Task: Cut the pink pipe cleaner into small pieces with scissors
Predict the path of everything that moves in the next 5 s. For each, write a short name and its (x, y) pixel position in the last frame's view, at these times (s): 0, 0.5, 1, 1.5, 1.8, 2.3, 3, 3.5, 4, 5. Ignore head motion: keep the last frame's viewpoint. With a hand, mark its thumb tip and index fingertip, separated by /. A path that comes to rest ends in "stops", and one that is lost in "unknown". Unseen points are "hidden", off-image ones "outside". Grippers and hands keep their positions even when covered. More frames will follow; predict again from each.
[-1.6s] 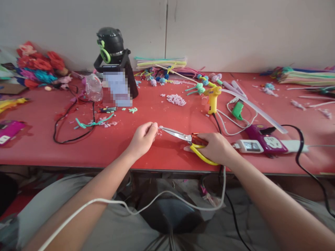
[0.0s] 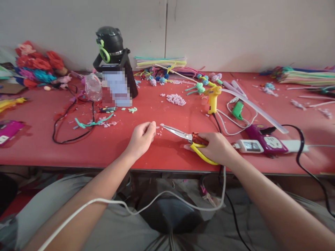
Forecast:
left hand: (156, 122)/(149, 135) (157, 122)/(150, 134) (157, 122)/(153, 135) stops

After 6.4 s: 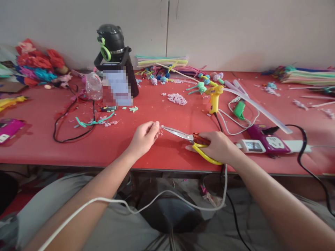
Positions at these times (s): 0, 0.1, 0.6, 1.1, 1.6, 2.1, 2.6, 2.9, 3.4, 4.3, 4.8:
yellow-handled scissors: (192, 139) (192, 139) (192, 138) (192, 139) (192, 138) (192, 138) (190, 137) (190, 137) (189, 136) (190, 135) (196, 132)
short pink pipe cleaner piece: (160, 127) (160, 127) (158, 127) (159, 128) (160, 128) (141, 123) (146, 111) (165, 93) hidden hidden hidden
short pink pipe cleaner piece: hidden hidden hidden hidden hidden hidden hidden hidden hidden (166, 92) (166, 123)
left hand: (159, 122)/(155, 135) (159, 123)/(156, 135) (156, 122)/(152, 137) (157, 122)/(154, 136) (158, 122)/(155, 137) (143, 121)/(134, 133) (146, 112)/(143, 117) (163, 99)/(163, 98) (170, 98)/(170, 97) (163, 93)/(164, 95) (165, 122)/(165, 127)

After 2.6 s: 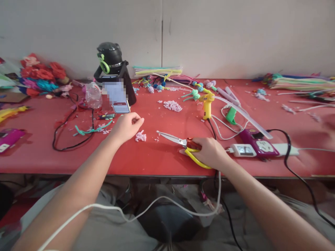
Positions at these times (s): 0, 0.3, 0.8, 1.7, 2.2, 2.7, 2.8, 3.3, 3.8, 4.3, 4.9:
yellow-handled scissors: (185, 143) (185, 143) (184, 142) (185, 141) (190, 139) (188, 133) (188, 134) (190, 132) (189, 133) (188, 135) (191, 142)
short pink pipe cleaner piece: (143, 119) (161, 101) hidden hidden hidden hidden hidden hidden hidden hidden hidden
short pink pipe cleaner piece: hidden hidden hidden (162, 101) (161, 130) (177, 143) (177, 144) (177, 144) (176, 144) (167, 140) (162, 138)
left hand: (143, 121)/(140, 125) (159, 107)/(160, 106) (166, 106)/(166, 105) (159, 101)/(160, 103) (161, 130)/(160, 135) (175, 142)/(174, 147) (176, 143)/(175, 148) (177, 145)/(174, 146) (176, 145)/(175, 148) (166, 140)/(165, 146) (162, 137)/(160, 142)
right hand: (181, 150)/(198, 152) (181, 149)/(197, 152) (180, 148)/(197, 151) (182, 148)/(197, 151) (183, 149)/(197, 154) (177, 144)/(182, 153) (177, 144)/(181, 152) (178, 143)/(186, 152) (177, 143)/(185, 153) (178, 142)/(195, 146) (185, 150)/(203, 151)

